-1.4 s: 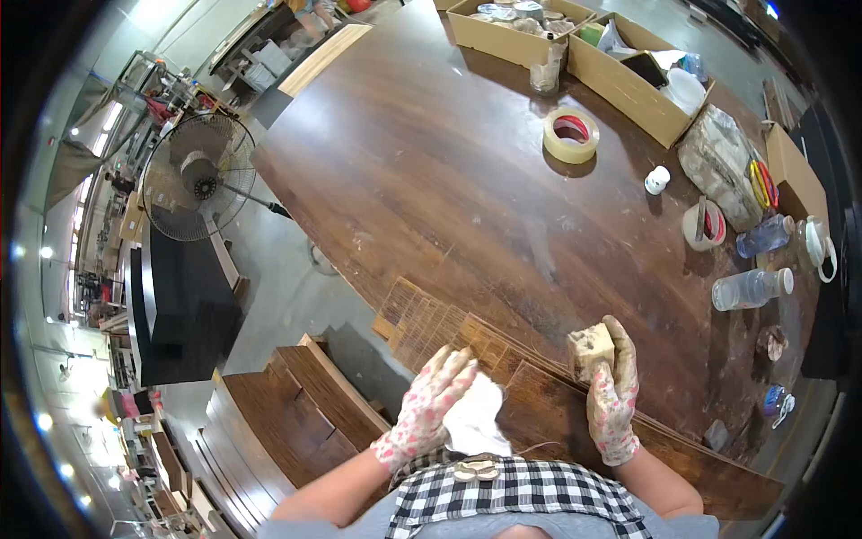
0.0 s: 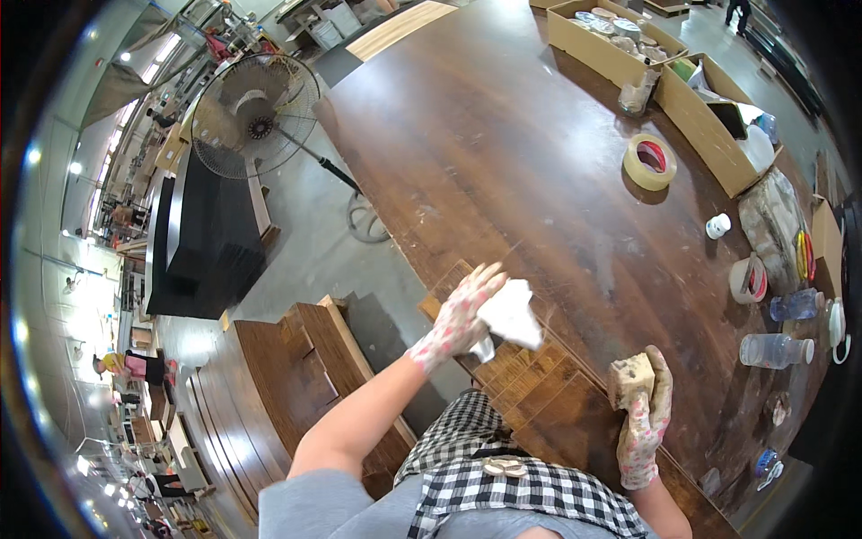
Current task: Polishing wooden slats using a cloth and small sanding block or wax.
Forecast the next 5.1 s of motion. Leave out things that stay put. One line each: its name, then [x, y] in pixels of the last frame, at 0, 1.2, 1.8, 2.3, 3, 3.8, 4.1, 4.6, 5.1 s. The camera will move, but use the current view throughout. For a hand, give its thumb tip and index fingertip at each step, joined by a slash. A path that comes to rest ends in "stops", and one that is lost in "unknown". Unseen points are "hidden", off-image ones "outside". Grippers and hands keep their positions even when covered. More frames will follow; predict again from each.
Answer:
white cloth: [509, 315] [498, 312] [505, 291] [384, 323] [481, 289] [431, 299] [541, 335] [524, 338] [529, 376]
small yellowish sanding block: [629, 380] [641, 373] [619, 340] [626, 340] [617, 353] [624, 336] [633, 338] [625, 346] [631, 350]
left hand: [481, 322]/[502, 277] [470, 312]/[492, 273] [479, 292]/[487, 257] [373, 302]/[377, 292] [466, 311]/[476, 281] [428, 301]/[432, 281] [538, 340]/[541, 325] [511, 355]/[517, 324] [499, 383]/[528, 368]
right hand: [638, 393]/[656, 349] [651, 382]/[660, 345] [633, 349]/[640, 316] [641, 351]/[629, 325] [628, 360]/[641, 322] [637, 338]/[624, 322] [645, 340]/[626, 329] [639, 360]/[653, 319] [640, 365]/[671, 330]

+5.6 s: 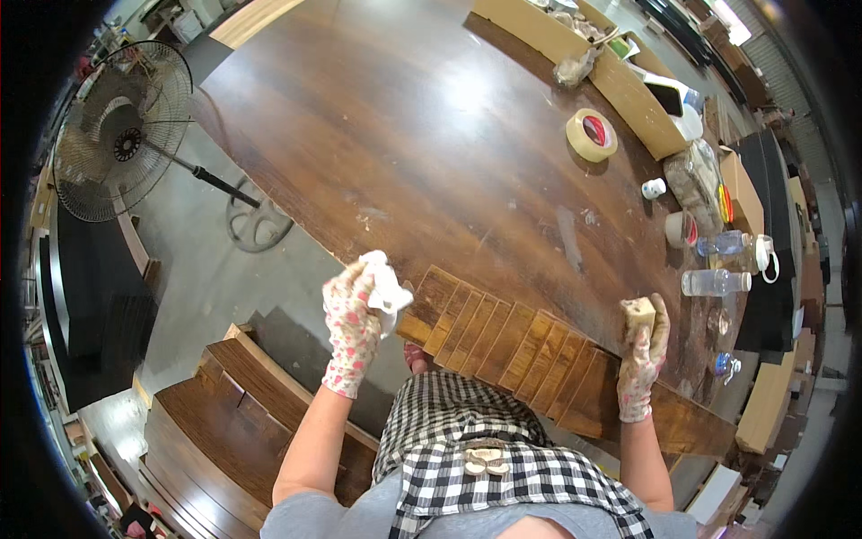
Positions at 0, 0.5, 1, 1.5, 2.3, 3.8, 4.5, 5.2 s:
white cloth: [385, 291] [399, 291] [547, 372] [535, 346] [601, 367] [379, 216] [270, 99] [258, 101]
small yellowish sanding block: [637, 317] [640, 316] [641, 307] [720, 369] [728, 327] stops
stack of wooden slats: [566, 377] [566, 377] [566, 377] [566, 377] [566, 377] [568, 410] [419, 350] [433, 319]
left hand: [389, 290]/[379, 265] [401, 308]/[401, 278] [527, 390]/[559, 375] [484, 342]/[491, 316] [552, 350]/[532, 332] [334, 231]/[338, 233] [243, 114]/[251, 126] [245, 120]/[250, 133]
right hand: [644, 329]/[656, 300] [646, 326]/[658, 299] [637, 314]/[651, 290] [711, 370]/[721, 356] [739, 362]/[750, 356] [697, 459]/[685, 449] unknown

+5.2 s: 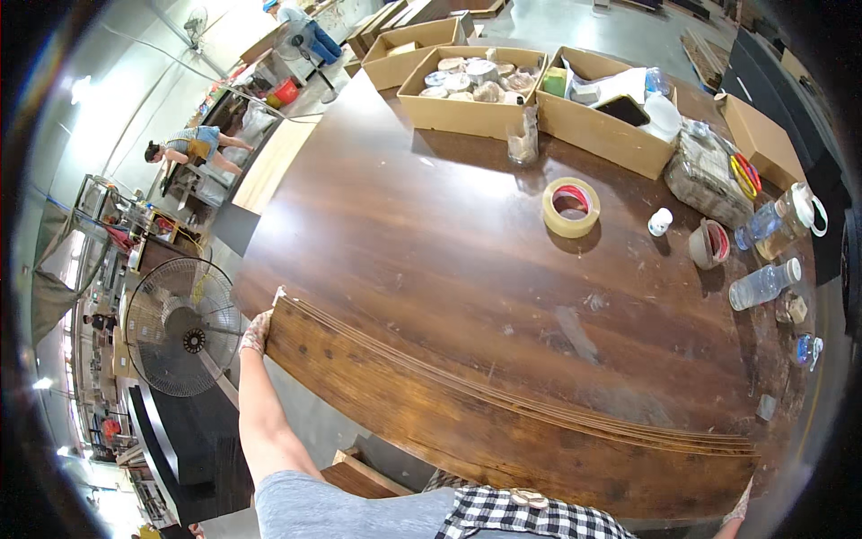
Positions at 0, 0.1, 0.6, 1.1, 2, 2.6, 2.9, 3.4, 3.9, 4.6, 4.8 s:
white cloth: [279, 294] [270, 293] [279, 253] [330, 222] stops
stack of wooden slats: [485, 434] [478, 434] [501, 418] [515, 407] [492, 394] [481, 428] [475, 445] [479, 428] [505, 436] [518, 441] [520, 442]
left hand: [277, 306]/[287, 313] [274, 305]/[284, 313] [281, 250]/[288, 251] [302, 236]/[291, 233] unknown

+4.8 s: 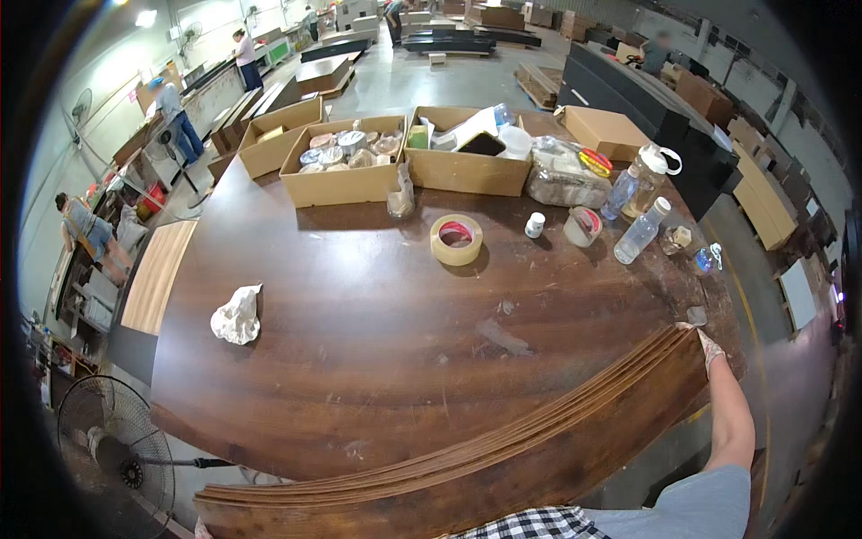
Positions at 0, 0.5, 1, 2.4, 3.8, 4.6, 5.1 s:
stack of wooden slats: [492, 474] [455, 453] [460, 460] [459, 368] [434, 321] [408, 367] [450, 331]
yellowish tape roll: [457, 239] [457, 239] [457, 239] [457, 239] [464, 330] [451, 266] [451, 266]
right hand: [674, 332]/[666, 332] [701, 325]/[693, 327] [711, 362]/[704, 363] [513, 339]/[522, 340] [479, 328]/[458, 308] [500, 330]/[514, 321] [477, 345]/[492, 317]

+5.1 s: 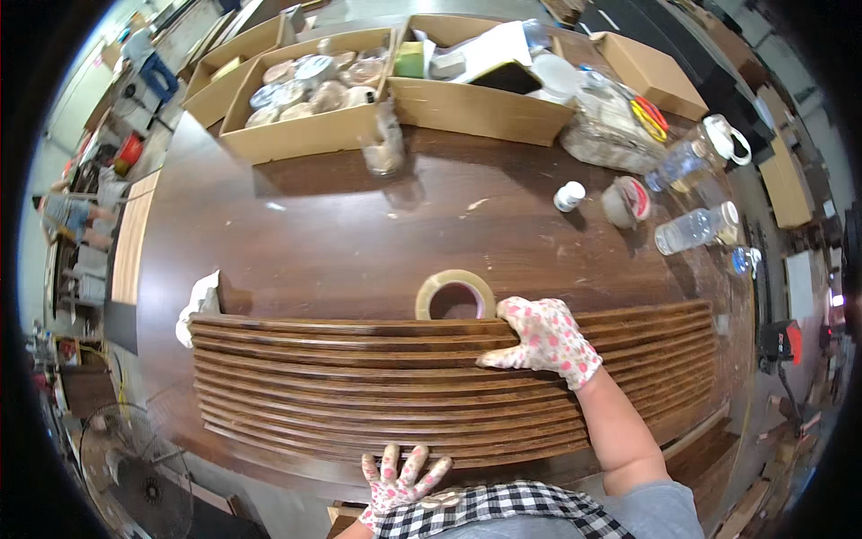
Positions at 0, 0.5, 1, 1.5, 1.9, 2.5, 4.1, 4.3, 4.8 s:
white cloth: [199, 303] [199, 303] [199, 303] [199, 303] [199, 303] [199, 303] [199, 303] [199, 303] [331, 351]
stack of wooden slats: [451, 391] [455, 336] [473, 321] [489, 327] [468, 319] stops
left hand: [445, 480]/[447, 456] [443, 446]/[434, 403] [355, 317]/[347, 273] [357, 255]/[346, 257] [373, 310]/[372, 275] [452, 437]/[464, 410] [213, 313]/[183, 290] [183, 308]/[156, 295] [309, 393]/[303, 368]
right hand: [483, 360]/[504, 318] [476, 301]/[495, 266] [602, 389]/[632, 364] [519, 454]/[534, 422] [516, 452]/[535, 421] [712, 256]/[741, 235] [527, 161]/[525, 120] [516, 155]/[512, 124] [490, 376]/[487, 328]

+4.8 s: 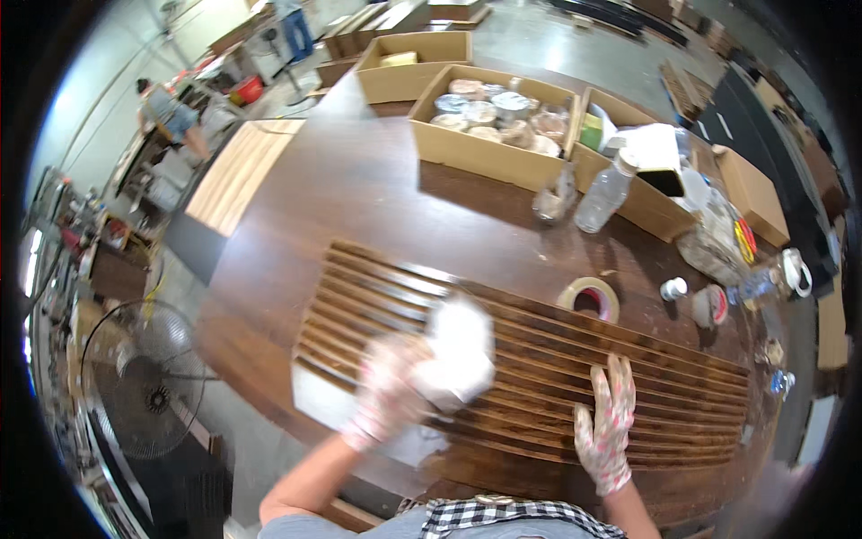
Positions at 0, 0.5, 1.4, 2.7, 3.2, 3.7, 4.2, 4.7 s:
white cloth: [458, 350] [368, 359] [484, 360] [539, 402] [633, 386] [593, 345] [298, 242] [343, 275]
small yellowish sanding block: [774, 353] [774, 353] [774, 353] [773, 346] [698, 421] [699, 413] [578, 355] [402, 255]
left hand: [423, 380]/[422, 356] [350, 367]/[350, 344] [451, 409]/[478, 383] [535, 441]/[535, 426] [609, 438]/[640, 403] [572, 382]/[584, 349] [325, 257]/[322, 248] [342, 283]/[342, 279]
right hand: [580, 409]/[598, 368] [559, 449]/[569, 424] [552, 440]/[561, 420] [776, 347]/[780, 343] [706, 434]/[717, 413] [707, 424]/[719, 404] [592, 374]/[613, 339] [402, 268]/[405, 238]

